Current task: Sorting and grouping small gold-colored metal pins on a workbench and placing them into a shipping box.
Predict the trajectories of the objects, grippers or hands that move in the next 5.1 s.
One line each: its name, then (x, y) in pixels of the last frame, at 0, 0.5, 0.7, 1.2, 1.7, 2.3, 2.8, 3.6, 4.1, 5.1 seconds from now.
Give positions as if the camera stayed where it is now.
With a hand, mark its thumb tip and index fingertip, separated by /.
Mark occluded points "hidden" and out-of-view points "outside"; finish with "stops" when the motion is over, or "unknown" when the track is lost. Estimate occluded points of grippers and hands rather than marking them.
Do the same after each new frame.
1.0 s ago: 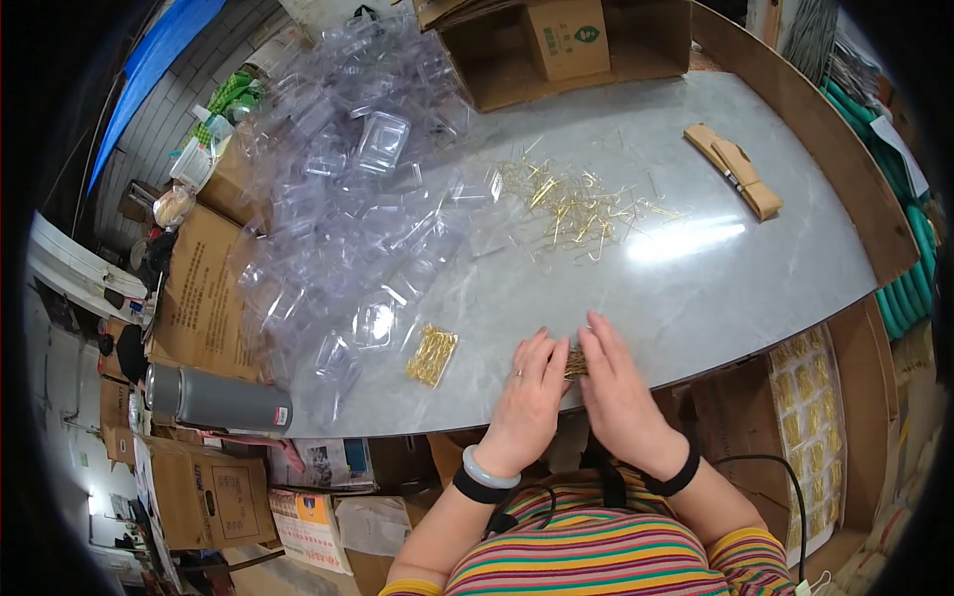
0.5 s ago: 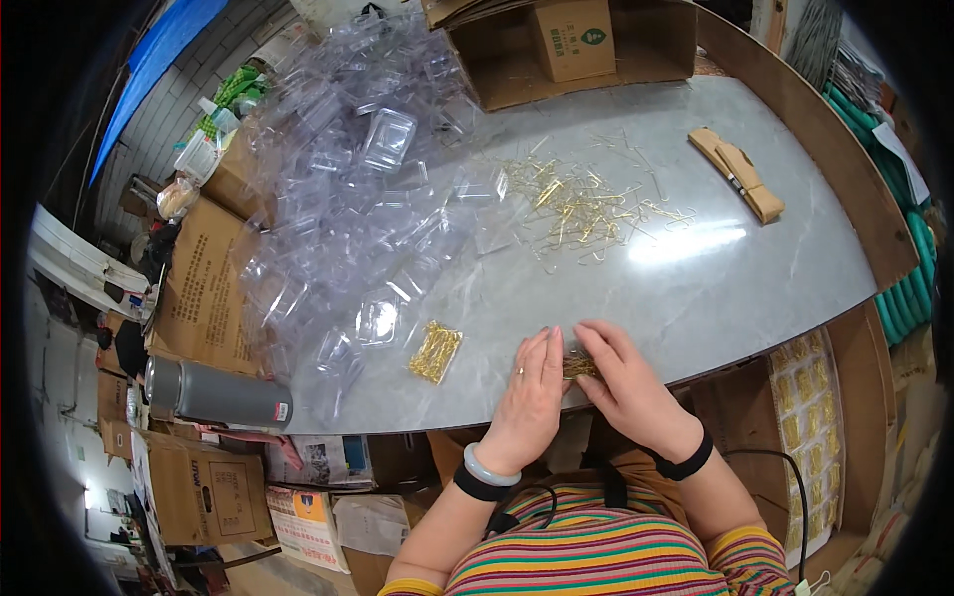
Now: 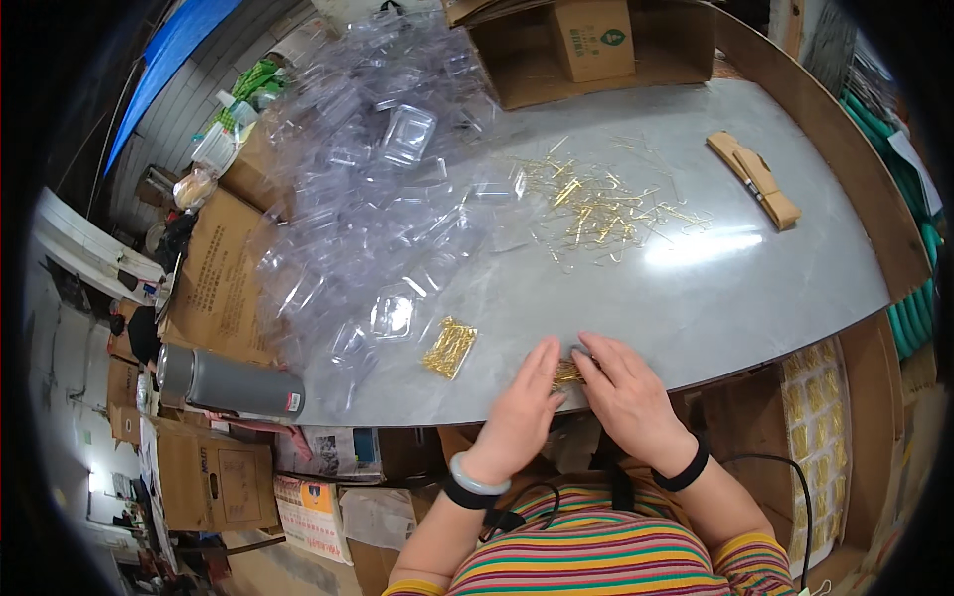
small bunch of gold pins: (568, 371) (582, 361) (591, 362) (581, 367) (589, 367) (554, 372) (563, 366) (570, 361) (547, 386) hidden
clear plastic tray of gold pins: (449, 347) (449, 347) (449, 347) (449, 347) (449, 347) (449, 347) (449, 347) (460, 351) (546, 439) (540, 382)
left hand: (557, 398)/(553, 337) (571, 396)/(557, 326) (576, 384)/(575, 335) (550, 391)/(563, 344) (564, 393)/(574, 353) (535, 392)/(520, 342) (555, 418)/(547, 381) (432, 372)/(442, 381) (514, 437)/(522, 446) (547, 394)/(518, 351)
right hand: (592, 389)/(581, 351) (628, 383)/(619, 318) (609, 401)/(616, 345) (588, 419)/(585, 404) (607, 396)/(614, 357) (587, 395)/(573, 357) (590, 386)/(578, 351) (600, 375)/(583, 350) (584, 397)/(556, 371) (568, 383)/(549, 355)

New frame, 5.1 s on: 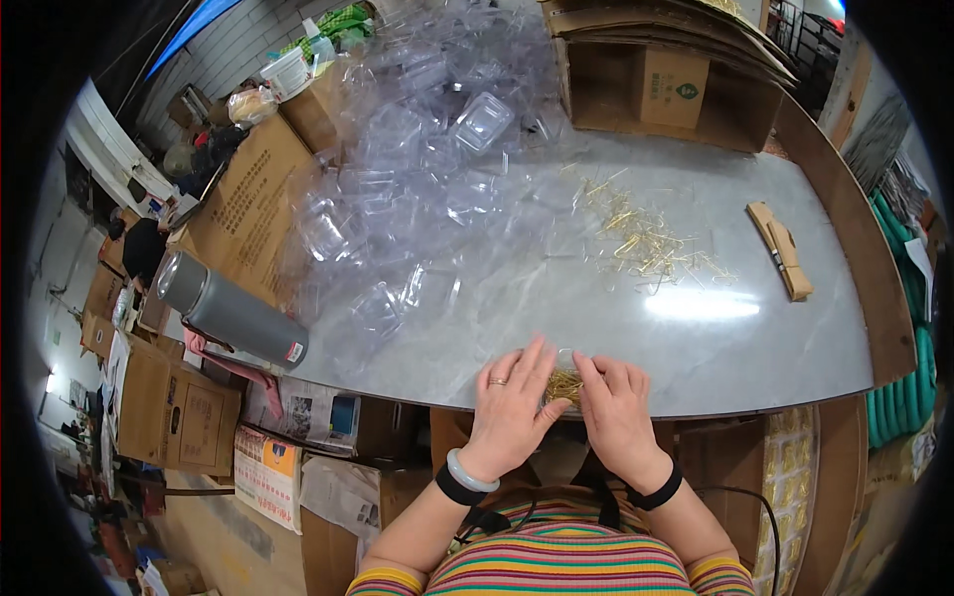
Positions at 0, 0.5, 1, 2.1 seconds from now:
clear plastic tray of gold pins: (562, 386) (576, 389) (581, 389) (587, 378)
left hand: (563, 400)/(545, 353) (569, 406)/(557, 350) (570, 409)/(568, 358) (547, 407)/(540, 338)
right hand: (585, 393)/(575, 362) (603, 390)/(609, 353) (604, 408)/(628, 371) (606, 402)/(604, 360)

